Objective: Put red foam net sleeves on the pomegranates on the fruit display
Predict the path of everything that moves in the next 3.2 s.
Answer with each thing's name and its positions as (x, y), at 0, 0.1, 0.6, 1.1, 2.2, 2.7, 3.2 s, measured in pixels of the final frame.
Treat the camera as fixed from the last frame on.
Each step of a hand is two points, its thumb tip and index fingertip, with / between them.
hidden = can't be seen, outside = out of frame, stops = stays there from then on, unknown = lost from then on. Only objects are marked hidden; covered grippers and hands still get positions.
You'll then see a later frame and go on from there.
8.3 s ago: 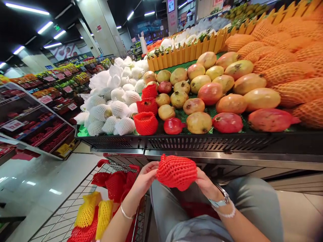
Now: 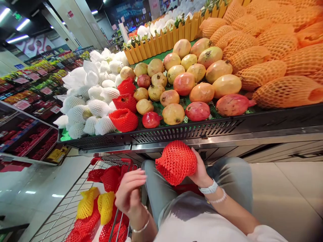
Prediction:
red foam net sleeve: (176, 162) (174, 163) (167, 160) (161, 159) (162, 164) (161, 157) (162, 161)
small yellow pomegranate: (176, 162) (174, 163) (167, 161) (168, 159) (165, 164) (164, 157) (164, 161)
left hand: (144, 186)/(147, 177) (145, 197)/(141, 167) (165, 166)/(157, 152) (153, 159)/(161, 155) (155, 172)/(156, 154) (153, 175)/(151, 154) (178, 167)/(160, 152)
right hand: (190, 146)/(180, 150) (187, 147)/(178, 150) (180, 151)/(172, 148) (163, 168)/(171, 141) (175, 149)/(164, 151) (177, 157)/(171, 147) (172, 144)/(171, 148)

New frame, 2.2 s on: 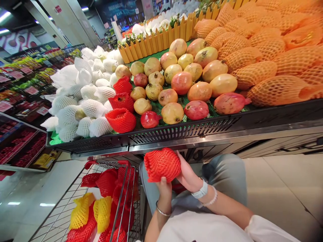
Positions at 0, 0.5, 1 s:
red foam net sleeve: (162, 165) (162, 158) (161, 162)
small yellow pomegranate: (165, 165) (164, 158) (164, 162)
left hand: (156, 174)/(155, 155) (155, 178)/(150, 156) (179, 168)/(159, 153)
right hand: (175, 149)/(163, 152) (178, 157)/(171, 147) (172, 144)/(171, 149)

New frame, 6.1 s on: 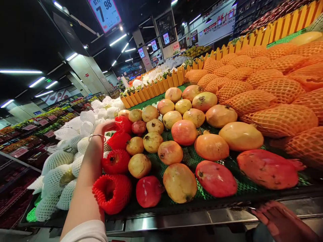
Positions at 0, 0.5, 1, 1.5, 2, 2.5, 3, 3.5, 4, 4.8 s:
left hand: (112, 127)/(117, 122) (78, 149)/(88, 139) outside outside outside outside/(150, 238) outside outside outside outside

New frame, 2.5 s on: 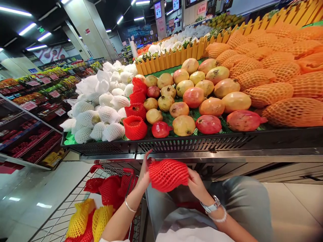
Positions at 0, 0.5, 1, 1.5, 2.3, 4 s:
red foam net sleeve: (168, 175) (171, 175) (177, 189) (184, 183) (208, 175) (201, 178)
left hand: (160, 166)/(156, 156) (164, 182)/(159, 161) (179, 204)/(175, 173) (180, 197)/(173, 174) (188, 180)/(191, 175) (167, 115)/(165, 108)
right hand: (179, 175)/(174, 175) (180, 185)/(176, 179) (174, 193)/(176, 200) (182, 179)/(172, 177) (208, 167)/(195, 162) (195, 169)/(189, 171)

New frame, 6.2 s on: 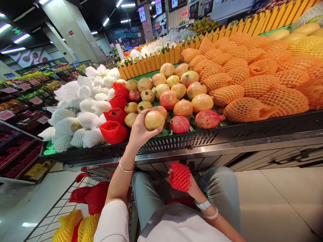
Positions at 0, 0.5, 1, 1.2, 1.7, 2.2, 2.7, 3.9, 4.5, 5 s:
red foam net sleeve: hidden (183, 170) (180, 180) (176, 191) (175, 188) (176, 184) (177, 179) (172, 174) (169, 174) (163, 178)
large yellow pomegranate: (154, 120) (156, 169) (163, 179) (161, 196) (163, 195) (164, 190) (166, 184) (170, 178) (168, 176) (162, 179)
left hand: (160, 127)/(150, 111) (144, 169)/(155, 155) (143, 166)/(162, 157) (160, 163)/(175, 161) (165, 168)/(164, 167) (158, 173)/(157, 172) (164, 171)/(167, 173) (171, 185)/(176, 180) (164, 187)/(159, 186) (158, 195)/(149, 170)

